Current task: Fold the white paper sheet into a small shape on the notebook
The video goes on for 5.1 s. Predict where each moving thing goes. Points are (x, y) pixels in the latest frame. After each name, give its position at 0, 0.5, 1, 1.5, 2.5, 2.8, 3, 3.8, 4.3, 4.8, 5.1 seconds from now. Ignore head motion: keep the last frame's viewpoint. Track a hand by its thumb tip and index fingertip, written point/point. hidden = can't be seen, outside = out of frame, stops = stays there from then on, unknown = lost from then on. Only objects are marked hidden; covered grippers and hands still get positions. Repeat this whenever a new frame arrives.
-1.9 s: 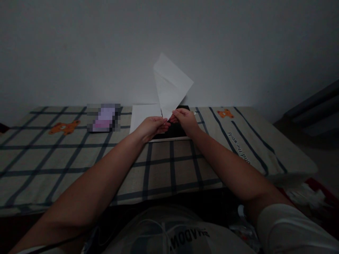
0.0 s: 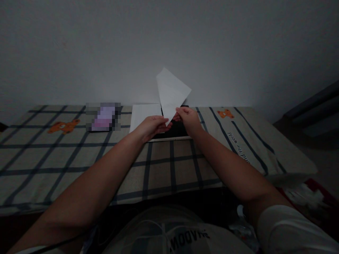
folded white paper sheet: (172, 92) (170, 93) (172, 94) (172, 96) (165, 97) (165, 97) (165, 97) (164, 91) (168, 92) (170, 82) (174, 80)
left hand: (169, 120)/(168, 122) (170, 116)/(161, 123) (169, 120)/(169, 123) (170, 122)/(171, 124) (167, 117)/(165, 119) (166, 117)/(165, 118) (166, 117)/(165, 117) (168, 117)/(160, 121) (169, 119)/(167, 120) (168, 118)/(166, 119) (168, 120)/(169, 119)
right hand: (175, 108)/(175, 113) (171, 108)/(174, 114) (175, 108)/(175, 113) (176, 107)/(176, 114) (168, 112)/(171, 116) (168, 113)/(170, 117) (169, 114)/(170, 117) (169, 112)/(170, 114) (169, 112)/(172, 116) (169, 109)/(172, 114) (171, 109)/(173, 114)

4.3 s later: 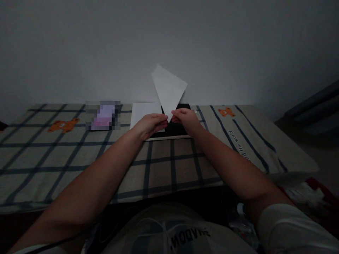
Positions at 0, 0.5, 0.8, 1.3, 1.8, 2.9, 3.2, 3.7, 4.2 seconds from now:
folded white paper sheet: (168, 90) (170, 80) (174, 78) (176, 80) (166, 85) (167, 95) (166, 96) stops
left hand: (169, 117)/(167, 118) (168, 116)/(166, 117) (168, 118)/(169, 118) (171, 122)/(169, 118) (166, 112)/(162, 115) (164, 114)/(163, 115) (163, 114)/(161, 114) (161, 112)/(159, 112) (160, 111)/(158, 111)

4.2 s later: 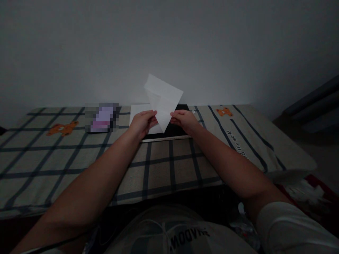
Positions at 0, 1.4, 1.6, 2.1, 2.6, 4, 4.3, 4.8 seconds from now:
folded white paper sheet: (163, 99) (160, 106) (159, 106) (159, 111) (160, 111) (167, 94) (168, 101) (170, 103)
left hand: (158, 112)/(156, 113) (150, 105)/(149, 111) (149, 103)/(147, 110) (142, 102)/(142, 109) (142, 100)/(140, 108) (150, 98)/(147, 103) (151, 101)/(148, 108) (161, 118)/(159, 115)
right hand: (168, 113)/(170, 115) (168, 118)/(169, 119) (167, 118)/(169, 120) (168, 120)/(169, 121) (169, 119)/(171, 120) (182, 94)/(183, 95) (180, 100)/(181, 106) (180, 103)/(185, 103)

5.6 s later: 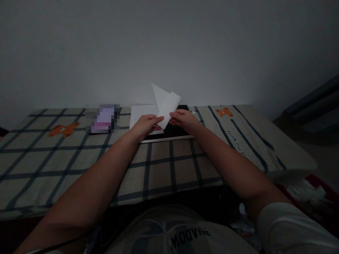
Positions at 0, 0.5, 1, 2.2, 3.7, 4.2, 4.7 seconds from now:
folded white paper sheet: (165, 104) (164, 104) (162, 102) (161, 101) (161, 108) (160, 110) (162, 111)
left hand: (166, 118)/(164, 120) (167, 120)/(164, 121) (166, 119)/(162, 119) (166, 117)/(161, 119) (163, 115)/(158, 117) (162, 112)/(155, 118) (163, 113)/(156, 118)
right hand: (166, 114)/(169, 116) (166, 117)/(168, 117) (164, 122)/(168, 119) (164, 120)/(168, 119) (166, 117)/(169, 118) (166, 115)/(168, 117) (167, 114)/(170, 115)

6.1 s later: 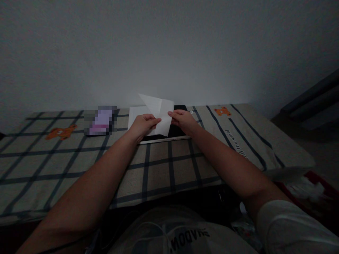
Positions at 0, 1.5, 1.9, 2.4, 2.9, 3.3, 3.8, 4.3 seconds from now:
folded white paper sheet: (161, 112) (161, 114) (162, 114) (162, 115) (164, 124) (164, 122) (160, 124) (160, 122)
left hand: (163, 119)/(156, 123) (162, 120)/(156, 122) (161, 121)/(156, 123) (159, 118)/(155, 122) (151, 110)/(142, 95) (161, 118)/(156, 124) (159, 117)/(157, 121) (155, 116)/(152, 117)
right hand: (166, 112)/(169, 116) (168, 109)/(170, 112) (169, 110)/(171, 112) (167, 110)/(170, 114) (168, 118)/(171, 120) (166, 116)/(168, 120) (167, 124)/(174, 126) (171, 113)/(173, 115)

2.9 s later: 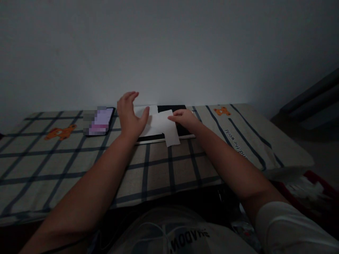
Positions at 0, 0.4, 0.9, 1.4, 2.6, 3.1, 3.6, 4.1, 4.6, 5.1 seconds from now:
left hand: (150, 110)/(141, 94) (161, 118)/(156, 124) (158, 117)/(157, 121) (154, 116)/(151, 117) (156, 112)/(154, 116) (161, 124)/(161, 122) (162, 125)/(162, 124) (163, 127)/(163, 125) (163, 123)/(159, 127) (165, 128)/(159, 128)
right hand: (167, 118)/(170, 120) (166, 116)/(168, 120) (167, 124)/(173, 126) (171, 113)/(172, 115) (173, 112)/(174, 113) (172, 116)/(173, 119) (169, 123)/(173, 124) (168, 121)/(171, 124) (170, 118)/(173, 121) (170, 119)/(173, 121)

